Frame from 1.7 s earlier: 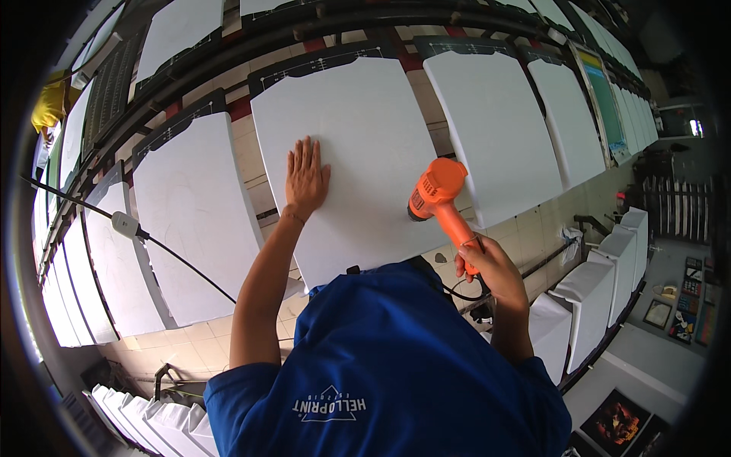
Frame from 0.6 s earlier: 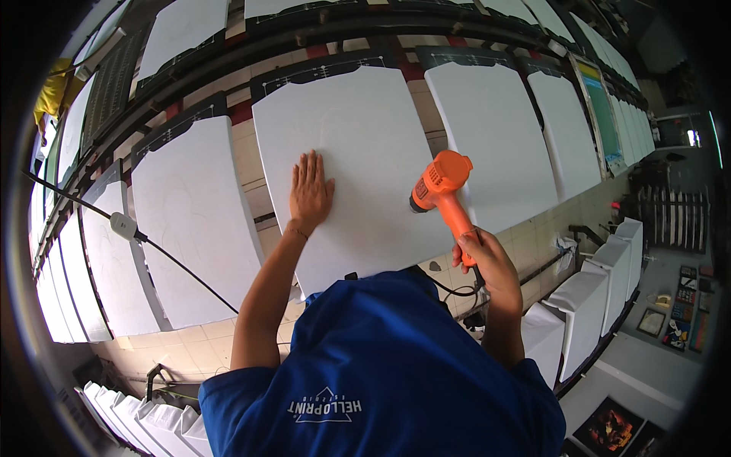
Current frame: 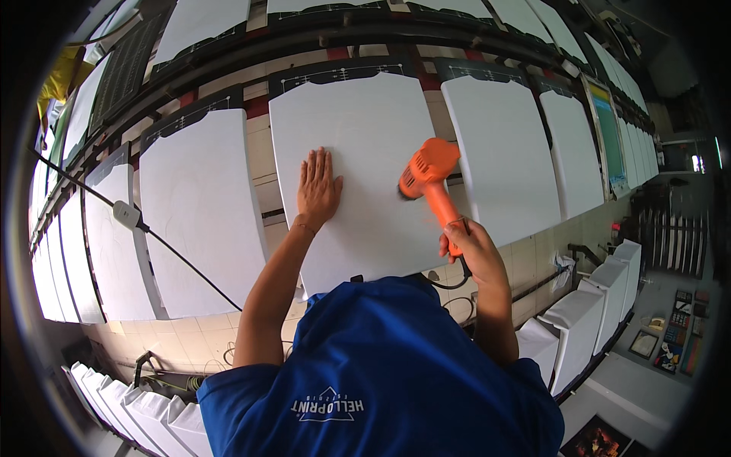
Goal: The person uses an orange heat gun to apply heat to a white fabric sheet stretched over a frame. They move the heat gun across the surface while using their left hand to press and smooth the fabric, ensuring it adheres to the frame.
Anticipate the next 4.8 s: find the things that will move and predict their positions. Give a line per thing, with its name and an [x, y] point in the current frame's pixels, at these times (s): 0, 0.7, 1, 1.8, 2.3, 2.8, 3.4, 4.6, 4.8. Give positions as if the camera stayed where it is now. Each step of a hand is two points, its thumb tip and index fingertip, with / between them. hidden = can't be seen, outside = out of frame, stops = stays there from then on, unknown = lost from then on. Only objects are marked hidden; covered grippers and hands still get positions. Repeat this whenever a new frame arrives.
orange heat gun: [433, 182] [423, 170] [388, 179] [336, 196] [370, 210] [544, 158] [538, 90] [531, 106] [530, 106]
black power cord with white socket: [127, 214] [127, 214] [127, 214] [127, 214] [181, 228] [345, 203] [357, 164] [417, 123] [417, 123]
left hand: [338, 178]/[327, 153] [335, 219]/[319, 193] [347, 251]/[336, 223] [202, 268]/[181, 268] [325, 285]/[327, 285] [421, 273]/[420, 277] [426, 280]/[419, 277] [445, 170]/[437, 155] [445, 170]/[436, 156]
right hand: [448, 226]/[442, 229] [432, 218]/[428, 222] [407, 227]/[403, 229] [368, 238]/[369, 241] [405, 255]/[397, 251] [560, 194]/[549, 194] [550, 114]/[543, 119] [552, 130]/[546, 135] [550, 131]/[545, 136]

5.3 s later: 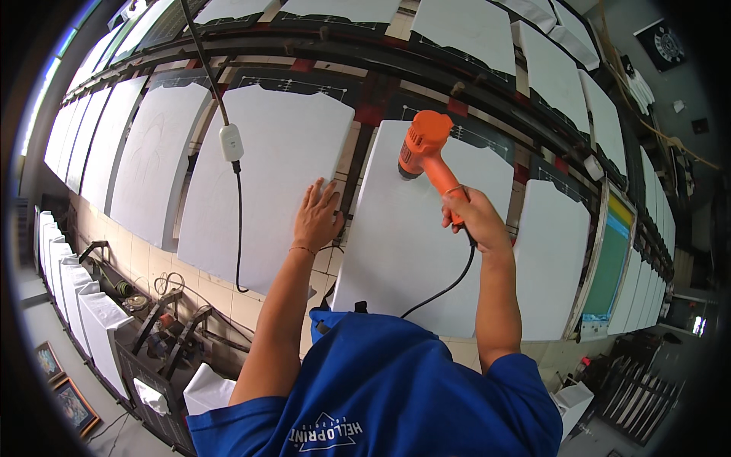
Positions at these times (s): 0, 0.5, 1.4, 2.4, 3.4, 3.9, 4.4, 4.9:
orange heat gun: [429, 154] [440, 141] [417, 184] [472, 160] [505, 196] [511, 173] [519, 188] [524, 186]
right hand: [446, 195]/[443, 201] [449, 178]/[447, 185] [433, 231]/[432, 235] [487, 196]/[481, 202] [512, 231]/[506, 232] [511, 206]/[503, 208] [522, 222]/[513, 227] [525, 219]/[516, 224]

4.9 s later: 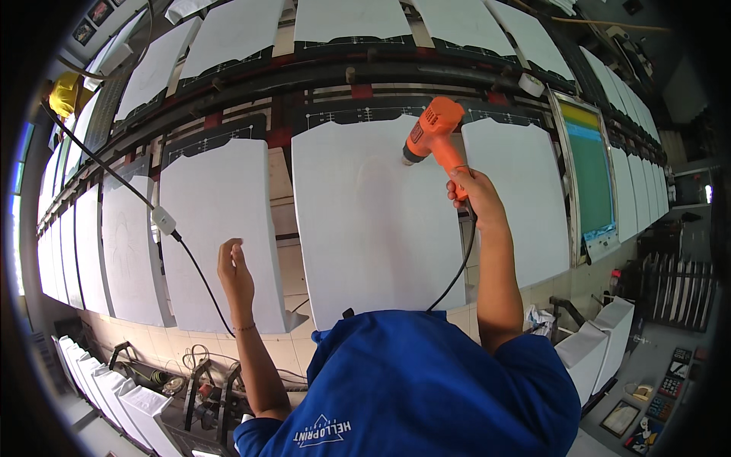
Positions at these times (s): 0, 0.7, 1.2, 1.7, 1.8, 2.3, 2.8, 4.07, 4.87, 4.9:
orange heat gun: [437, 137] [440, 158] [435, 178] [458, 195] [456, 199] [376, 181] [324, 210] [402, 203] [460, 212] [455, 213]
left hand: [235, 245]/[239, 243] [218, 285]/[201, 287] [229, 274]/[208, 272] [229, 272]/[209, 269] [214, 276]/[197, 278] [225, 279]/[206, 278] [258, 277]/[236, 270] [252, 263]/[230, 259] [290, 272]/[275, 250] [290, 271]/[274, 250]
right hand: [452, 169]/[449, 178] [454, 193]/[453, 200] [451, 216]/[450, 222] [471, 234]/[469, 239] [470, 237]/[468, 241] [402, 221]/[401, 226] [355, 244]/[360, 247] [420, 245]/[418, 247] [466, 249]/[461, 253] [463, 250]/[458, 253]

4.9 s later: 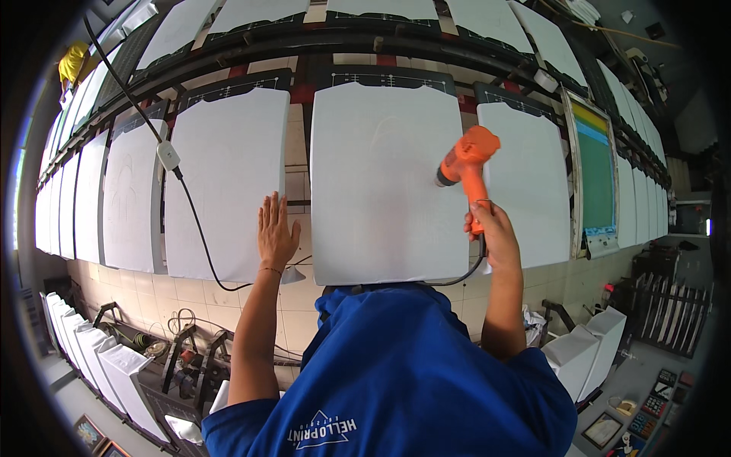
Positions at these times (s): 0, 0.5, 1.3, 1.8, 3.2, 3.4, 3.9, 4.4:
orange heat gun: [469, 168] [358, 173] [407, 180] [410, 182] [468, 202] [479, 206] [361, 201] [346, 234]
right hand: [475, 204]/[470, 209] [380, 216]/[378, 221] [424, 224]/[419, 227] [429, 228]/[424, 229] [476, 241]/[471, 244] [483, 243]/[479, 246] [378, 244]/[378, 250] [366, 279]/[367, 279]

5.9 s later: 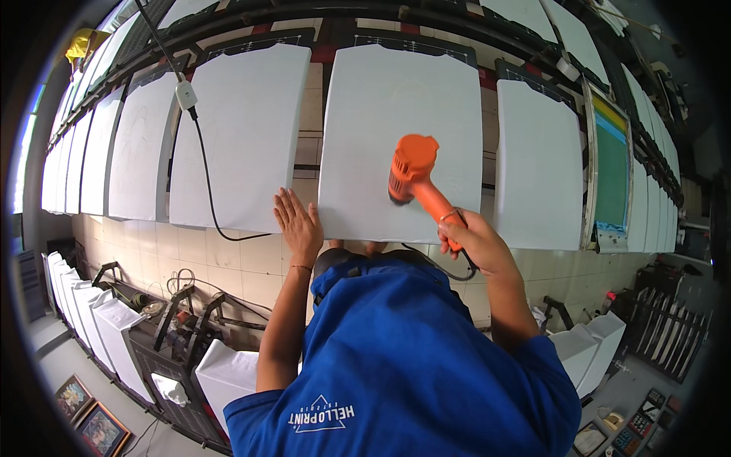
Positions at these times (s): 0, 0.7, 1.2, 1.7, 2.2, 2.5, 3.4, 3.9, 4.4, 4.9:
orange heat gun: [417, 179] [443, 184] [449, 161] [462, 136] [470, 177] [472, 145] [482, 190] [487, 177] [491, 162] [494, 178]
left hand: [311, 205]/[288, 190] [360, 188]/[342, 164] [373, 185]/[365, 156] [381, 198]/[381, 169] [391, 130]/[387, 106] [377, 200]/[382, 172] [375, 176]/[376, 148] [376, 189]/[378, 161] [395, 142]/[393, 117] [386, 140]/[386, 114]
right hand: [443, 223]/[440, 228] [464, 225]/[459, 232] [461, 207]/[456, 216] [467, 178]/[461, 187] [476, 222]/[468, 232] [474, 188]/[467, 195] [487, 235]/[479, 243] [489, 219]/[481, 226] [494, 201]/[484, 211] [498, 219]/[488, 227]

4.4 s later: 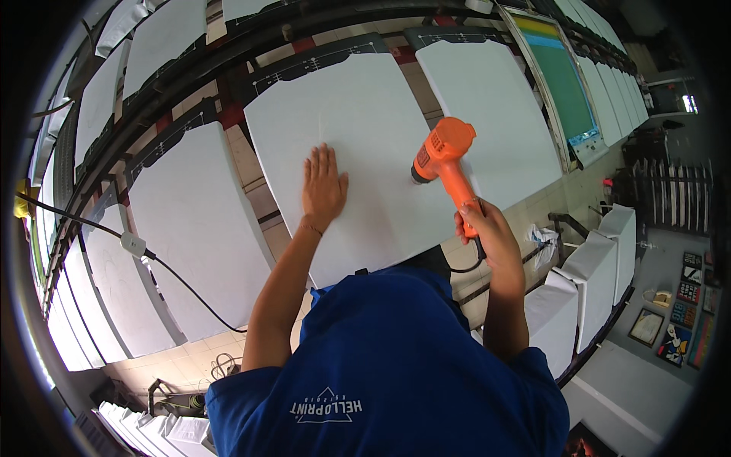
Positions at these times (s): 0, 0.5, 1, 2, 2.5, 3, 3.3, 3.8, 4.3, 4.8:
orange heat gun: [445, 163] [455, 177] [425, 133] [352, 160] [321, 171] [393, 183] [512, 143] [518, 54] [486, 47] [489, 50]
black power cord with white socket: [134, 244] [134, 244] [134, 244] [134, 244] [134, 244] [237, 227] [319, 194] [324, 160] [320, 168] [316, 171]
left hand: [343, 173]/[328, 149] [333, 175]/[321, 149] [365, 223]/[358, 194] [327, 251]/[310, 226] [211, 297]/[209, 293] [362, 274]/[367, 282] [419, 243]/[423, 252] [408, 234]/[403, 232] stops
right hand: [465, 204]/[460, 214] [476, 219]/[470, 227] [450, 170]/[445, 179] [388, 201]/[389, 208] [357, 212]/[357, 211] [436, 228]/[428, 221] [534, 189]/[521, 181] [538, 75]/[530, 83] [506, 64]/[504, 73] [510, 70]/[507, 78]

